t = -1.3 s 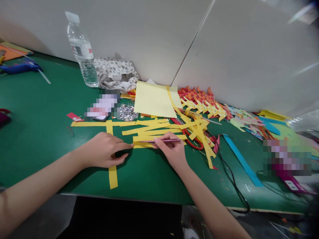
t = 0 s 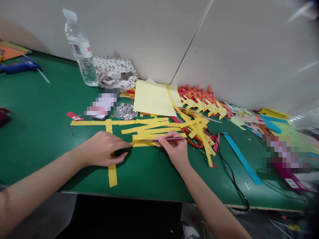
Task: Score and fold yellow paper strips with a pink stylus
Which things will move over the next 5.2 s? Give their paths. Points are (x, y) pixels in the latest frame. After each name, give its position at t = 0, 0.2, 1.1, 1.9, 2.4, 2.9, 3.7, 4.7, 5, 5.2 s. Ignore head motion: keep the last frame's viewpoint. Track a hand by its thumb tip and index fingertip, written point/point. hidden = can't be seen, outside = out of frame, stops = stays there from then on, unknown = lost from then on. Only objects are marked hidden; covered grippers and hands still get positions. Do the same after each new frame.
pink stylus knife: (168, 139) (165, 140) (184, 132) (172, 130) (183, 128) (181, 130) (175, 129) (191, 131) (188, 134) (189, 135)
folded yellow paper strip: (156, 137) (156, 137) (158, 130) (158, 130) (158, 130) (158, 130) (156, 111) (160, 124) (160, 129) (163, 132)
narrow yellow paper strip: (152, 145) (152, 145) (156, 142) (158, 144) (167, 109) (159, 125) hidden (152, 135) stops
left hand: (125, 152)/(132, 147) (125, 152)/(132, 147) (126, 153)/(133, 146) (128, 155)/(137, 147) (124, 137)/(125, 125) (145, 127)/(142, 123) (160, 126)/(151, 121) (142, 115)/(149, 99) (147, 128)/(155, 123) (148, 131)/(160, 130)
right hand: (158, 136)/(162, 141) (156, 138)/(158, 141) (178, 126)/(179, 129) (171, 132)/(167, 128) (180, 128)/(178, 126) (178, 135)/(176, 126) (155, 143)/(165, 136) (179, 134)/(185, 133) (181, 134)/(183, 133) (183, 133)/(184, 133)

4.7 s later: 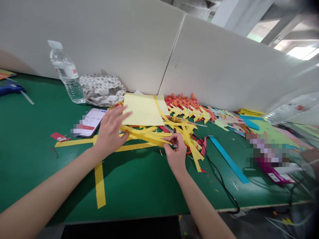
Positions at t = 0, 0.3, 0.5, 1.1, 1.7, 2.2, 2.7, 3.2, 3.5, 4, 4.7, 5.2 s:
pink stylus knife: (175, 139) (173, 142) (174, 143) (175, 142) (174, 141) (172, 138) (173, 139) (170, 138) (167, 139) (174, 140) (171, 144) (170, 141)
folded yellow paper strip: (145, 136) (147, 141) (149, 143) (148, 141) (142, 131) (146, 127) (143, 139) (146, 153) (146, 152) (143, 146) (142, 153) (142, 152)
left hand: (128, 129)/(133, 114) (134, 140)/(142, 135) (135, 143)/(147, 141) (137, 148)/(141, 143) (141, 138)/(145, 133) (146, 142)/(148, 124) (135, 139)/(141, 128) (140, 154)/(146, 146) (139, 149)/(142, 146) (140, 145)/(139, 144) (139, 151)/(142, 148) (140, 152)/(141, 150)
right hand: (165, 143)/(170, 141) (167, 142)/(168, 142) (168, 142)/(169, 142) (165, 140)/(171, 139) (159, 141)/(172, 138) (160, 143)/(166, 144) (167, 146)/(166, 146) (163, 148)/(163, 145) (154, 147)/(159, 147) (161, 142)/(162, 144) (177, 133)/(169, 144) (163, 137)/(167, 143)

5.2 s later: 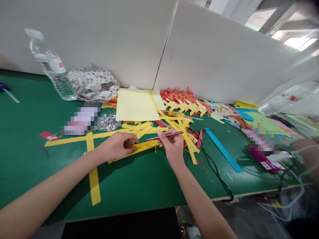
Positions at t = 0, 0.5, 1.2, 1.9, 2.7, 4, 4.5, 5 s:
pink stylus knife: (165, 135) (159, 140) (156, 138) (158, 138) (162, 136) (163, 136) (172, 133) (179, 132)
right hand: (158, 131)/(162, 138) (152, 136)/(158, 142) (149, 139)/(154, 138) (150, 137)/(156, 138) (152, 135)/(159, 137) (156, 135)/(163, 136) (165, 131)/(172, 133) (173, 128)/(180, 131)

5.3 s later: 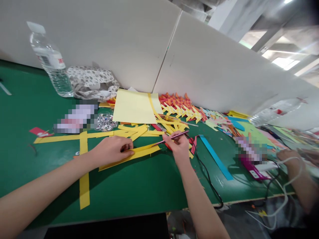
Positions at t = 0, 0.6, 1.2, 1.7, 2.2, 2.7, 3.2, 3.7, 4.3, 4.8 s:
pink stylus knife: (170, 138) (169, 138) (179, 136) (162, 140) (172, 137) (171, 138) (164, 139) (159, 141) (159, 141) (170, 138)
right hand: (164, 135)/(170, 138) (162, 135)/(168, 137) (172, 132)/(178, 136) (154, 140)/(160, 141) (164, 134)/(170, 137) (162, 137)/(168, 140) (156, 139)/(162, 140) (151, 141)/(157, 142) (150, 141)/(157, 142) (162, 136)/(167, 138)

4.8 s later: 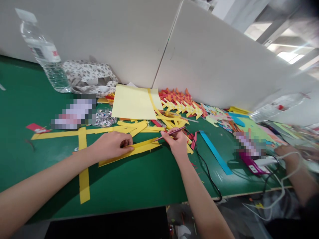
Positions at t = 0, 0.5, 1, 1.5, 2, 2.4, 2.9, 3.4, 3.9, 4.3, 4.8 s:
pink stylus knife: (170, 134) (168, 134) (164, 135) (159, 136) (168, 134) (172, 133) (170, 134) (169, 134) (168, 134) (164, 135) (157, 137)
left hand: (133, 148)/(128, 149) (133, 148)/(128, 148) (133, 148)/(128, 149) (133, 148)/(128, 148) (115, 152)/(115, 152) stops
right hand: (162, 132)/(167, 134) (160, 132)/(166, 135) (156, 133)/(163, 136) (152, 136)/(158, 138) (160, 133)/(166, 136) (165, 130)/(170, 134) (162, 132)/(168, 134) (161, 132)/(167, 135) (161, 132)/(166, 136) (154, 135)/(161, 137) (149, 137)/(155, 139)

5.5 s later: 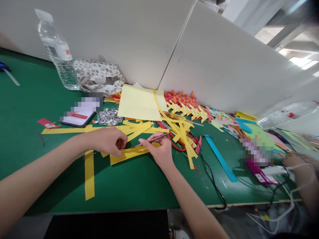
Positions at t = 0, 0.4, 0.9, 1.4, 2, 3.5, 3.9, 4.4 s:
pink stylus knife: (153, 139) (161, 137) (171, 135) (164, 138) (154, 142) (158, 140) (165, 136) (163, 137)
folded yellow paper strip: (138, 151) (138, 150) (145, 141) (148, 149) stops
left hand: (119, 153)/(119, 151) (119, 153)/(119, 151) (131, 145)/(129, 146) (126, 151)/(126, 151) stops
right hand: (140, 140)/(148, 143) (153, 136)/(160, 138) (161, 132)/(168, 137) (153, 137)/(161, 140) (144, 141)/(152, 144) (148, 139)/(156, 142) (155, 136)/(163, 139) (153, 137)/(160, 139)

